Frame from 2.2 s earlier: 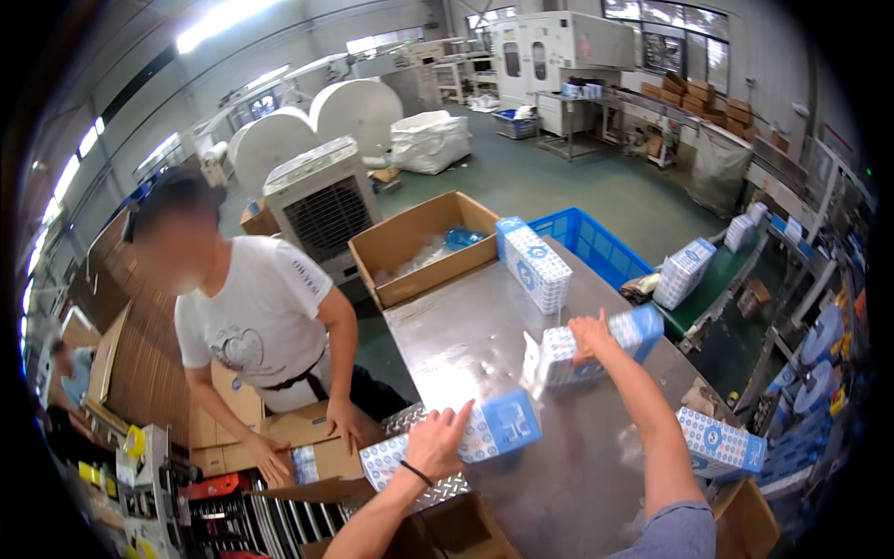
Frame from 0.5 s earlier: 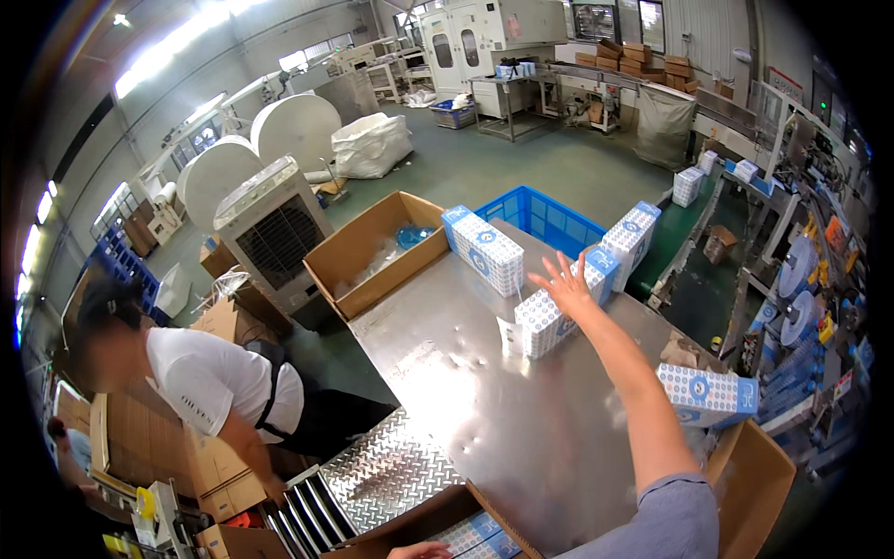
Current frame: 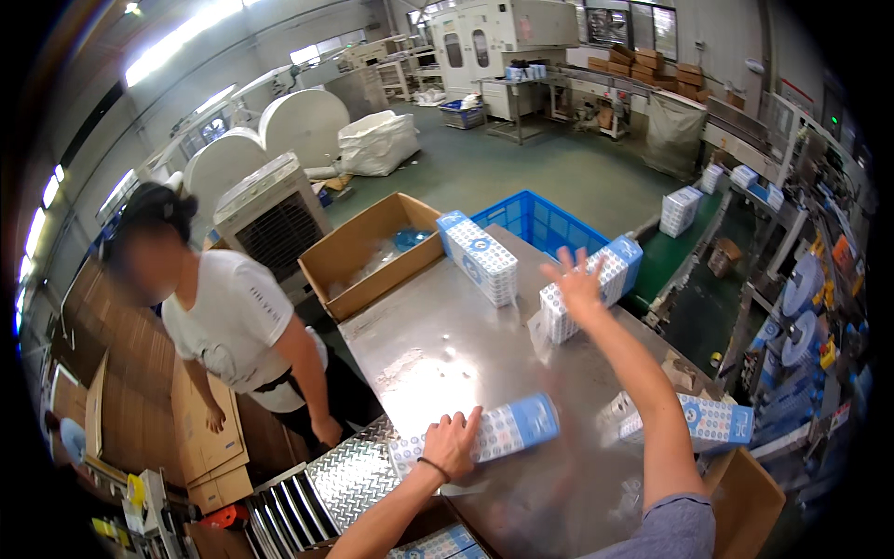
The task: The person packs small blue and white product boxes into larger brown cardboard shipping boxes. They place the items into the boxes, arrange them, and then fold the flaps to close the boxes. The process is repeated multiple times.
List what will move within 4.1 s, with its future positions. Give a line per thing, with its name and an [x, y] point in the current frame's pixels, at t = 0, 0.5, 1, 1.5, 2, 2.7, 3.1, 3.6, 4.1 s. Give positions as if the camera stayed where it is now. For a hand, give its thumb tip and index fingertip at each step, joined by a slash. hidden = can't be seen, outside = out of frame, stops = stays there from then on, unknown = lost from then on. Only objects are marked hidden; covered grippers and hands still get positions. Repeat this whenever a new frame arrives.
blue and white tissue pack: [478, 435] [371, 545] outside outside outside stops
blue and white tissue pack: [591, 288] [479, 406] outside [412, 538] stops
blue and white tissue pack: [680, 211] [680, 211] [680, 211] [680, 211] [680, 211] [680, 211] [680, 211] [680, 211] [447, 389]
small clear plastic piece: hidden hidden hidden hidden [626, 510] [635, 482] [628, 486] [397, 552] hidden
left hand: [464, 457]/[470, 406] outside/[351, 537] outside/[439, 558] outside/[417, 550] [515, 536]/[516, 528] [610, 496]/[614, 488] [611, 494]/[609, 486] [402, 545]/[403, 536] [408, 558]/[417, 556]
right hand: [559, 292]/[545, 274] [505, 417]/[483, 363] [447, 553]/[422, 517] [429, 532]/[401, 530] [622, 501]/[620, 495] [662, 459]/[666, 453] [652, 451]/[656, 446] [413, 551]/[417, 547] [460, 407]/[434, 384]

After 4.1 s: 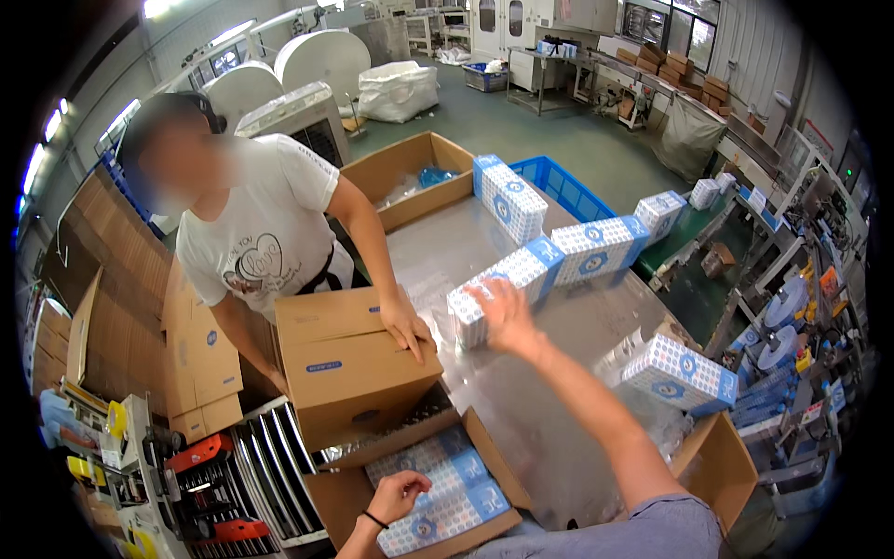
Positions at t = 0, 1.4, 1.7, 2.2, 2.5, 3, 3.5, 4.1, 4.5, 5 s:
blue and white tissue pack: [504, 289] [435, 511] [429, 508] [421, 518] [421, 518] [421, 518] hidden hidden hidden hidden
blue and white tissue pack: [596, 249] [447, 348] [395, 463] [393, 466] [393, 466] hidden hidden hidden hidden hidden
brown cardboard shipping box: [419, 489] [419, 489] [419, 489] [422, 496] [411, 499] [412, 502] [412, 505] [265, 490] [199, 475] [184, 496]
left hand: [418, 486]/[428, 482] [439, 490]/[433, 464] [422, 520]/[410, 486] [426, 517]/[414, 486] [449, 506]/[450, 475] outside/[436, 540] [366, 495]/[358, 478] [248, 457]/[243, 444] [218, 469]/[202, 459] [225, 443]/[225, 435]
right hand: [490, 325]/[470, 299] [506, 424]/[485, 369] [411, 473]/[371, 460] [478, 482]/[469, 470] [431, 434]/[403, 413] [459, 477]/[442, 468] [488, 451]/[492, 433] [345, 470]/[366, 462] [255, 435]/[260, 419] [248, 452]/[255, 445]

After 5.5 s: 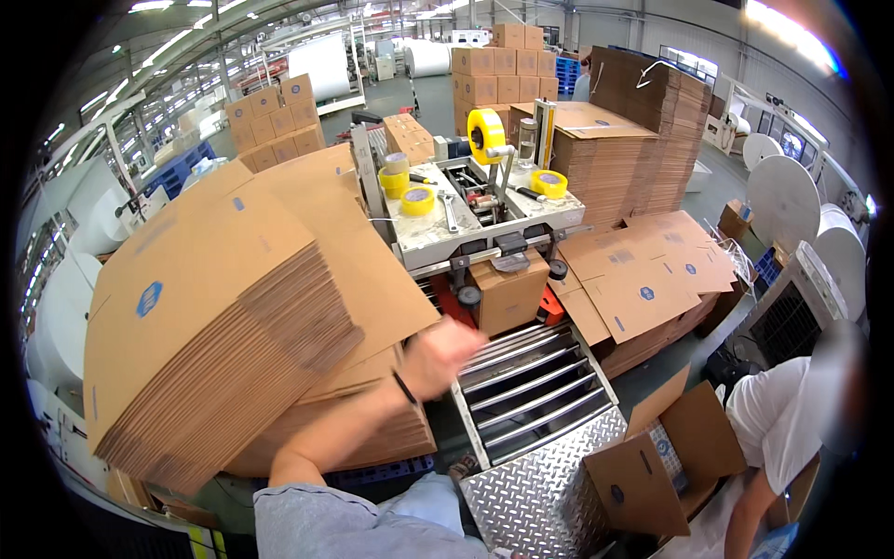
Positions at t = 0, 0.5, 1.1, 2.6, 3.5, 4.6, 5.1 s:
brown cardboard shipping box: [189, 286] [150, 303] hidden [585, 552] [542, 502] [557, 530] [558, 533]
left hand: [464, 352]/[475, 343] [297, 277]/[299, 253] [453, 435]/[432, 446] outside/[559, 542] [506, 432]/[519, 413] [526, 457]/[534, 450] [531, 462]/[540, 457]
right hand: [510, 531]/[508, 531] [509, 539]/[514, 535] [567, 498]/[583, 481] outside [539, 558]/outside outside outside

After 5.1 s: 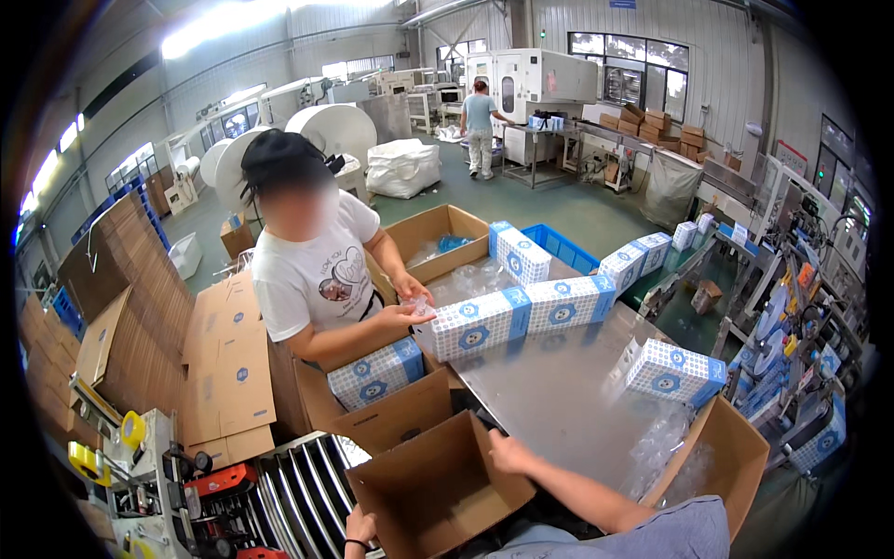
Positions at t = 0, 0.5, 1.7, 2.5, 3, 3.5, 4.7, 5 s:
brown cardboard shipping box: [440, 489] [461, 489] [450, 473] [456, 474] [451, 473] [457, 472] [465, 489] [465, 489]
blue and white tissue pack: hidden hidden hidden hidden hidden hidden [539, 345] [530, 376]
blue and white tissue pack: hidden hidden hidden hidden hidden hidden [588, 291] [577, 305]
left hand: [373, 514]/[370, 505] [386, 510]/[382, 500] [391, 502]/[390, 495] [394, 500]/[390, 494] [393, 500]/[390, 491] [400, 501]/[395, 493] [544, 388]/[516, 353] [525, 366]/[504, 353]
right hand: [495, 454]/[497, 440] [577, 431]/[573, 435] [580, 455]/[591, 443] [581, 456]/[591, 445] [577, 457]/[586, 448] [585, 454]/[594, 445] [560, 350]/[574, 340] [581, 335]/[596, 303]

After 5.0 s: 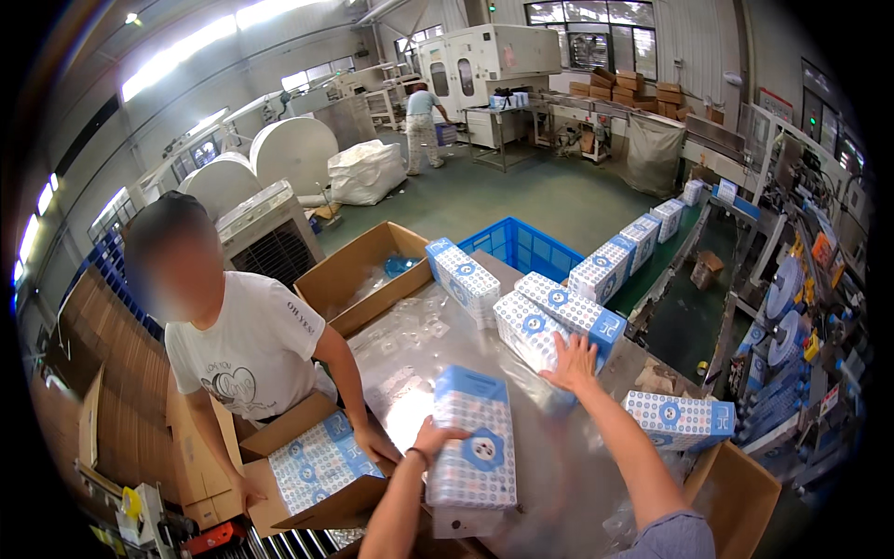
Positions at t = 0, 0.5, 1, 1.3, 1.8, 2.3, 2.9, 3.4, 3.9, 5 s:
blue and white tissue pack: [471, 447] outside outside outside outside outside hidden hidden hidden hidden
blue and white tissue pack: [538, 340] [529, 412] outside [425, 554] [421, 550] [421, 550] [421, 550] hidden hidden hidden
blue and white tissue pack: [573, 310] [573, 310] [573, 310] [573, 310] [471, 409] [390, 440] outside outside stops
blue and white tissue pack: [601, 273] [601, 273] [601, 273] [601, 273] [601, 273] [462, 371] [500, 391] [386, 536] [396, 553] [416, 526]
left hand: [465, 435]/[445, 412] outside/[342, 558] outside outside [443, 464]/[440, 436] [382, 455]/[388, 422] outside outside/[418, 547] outside/[411, 552] [395, 548]/[388, 543]
right hand: [547, 375]/[565, 331] [545, 423]/[557, 367] outside/[359, 541] [427, 550]/[423, 545] [496, 435]/[496, 397] [461, 387]/[437, 349] [490, 437]/[495, 369] [415, 531]/[375, 522] [395, 543]/[382, 524] [395, 534]/[396, 527]

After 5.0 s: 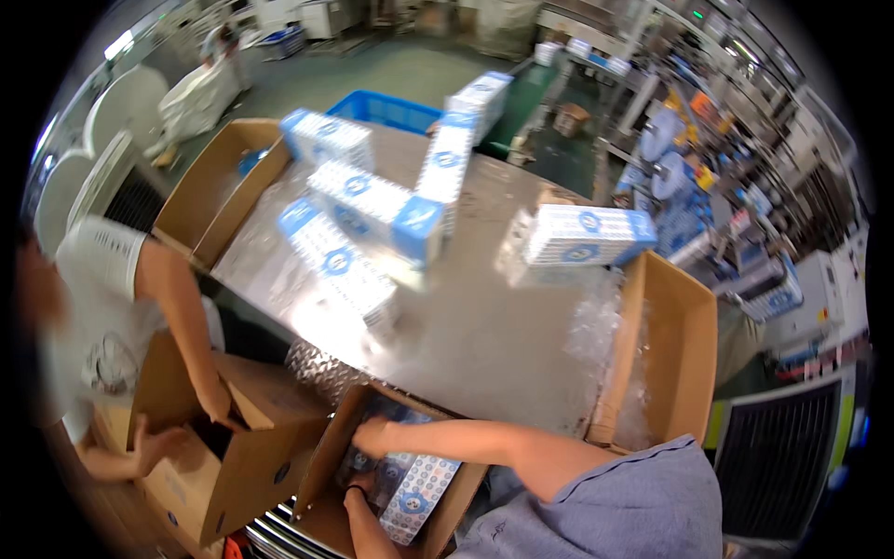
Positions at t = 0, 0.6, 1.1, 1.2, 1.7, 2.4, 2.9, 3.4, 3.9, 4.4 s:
blue and white tissue pack: [335, 263] [335, 263] [335, 263] [335, 263] [335, 263] [313, 253] [348, 312] [390, 494] [417, 482] [396, 521]
blue and white tissue pack: [374, 207] [374, 207] [374, 207] [374, 207] [374, 207] [374, 207] [407, 244] [453, 350] [336, 556] [334, 496]
small clear plastic piece: hidden [594, 284] [510, 343] [469, 368] hidden hidden hidden hidden hidden hidden
left hand: [374, 469]/[363, 467] [494, 369]/[503, 363] [506, 337]/[488, 310] [458, 360]/[440, 338] [389, 471]/[356, 458] [343, 263]/[284, 254] [354, 382]/[311, 325] [387, 507]/[363, 478] [410, 500]/[376, 470] [373, 558]/outside
right hand: [369, 453]/[364, 445] [601, 279]/[593, 270] [514, 324]/[511, 328] [482, 350]/[475, 352] [479, 282]/[480, 276] [377, 278]/[378, 266] [402, 274]/[392, 227] [464, 317]/[439, 249] [368, 475]/[315, 492] [357, 413]/[354, 389]

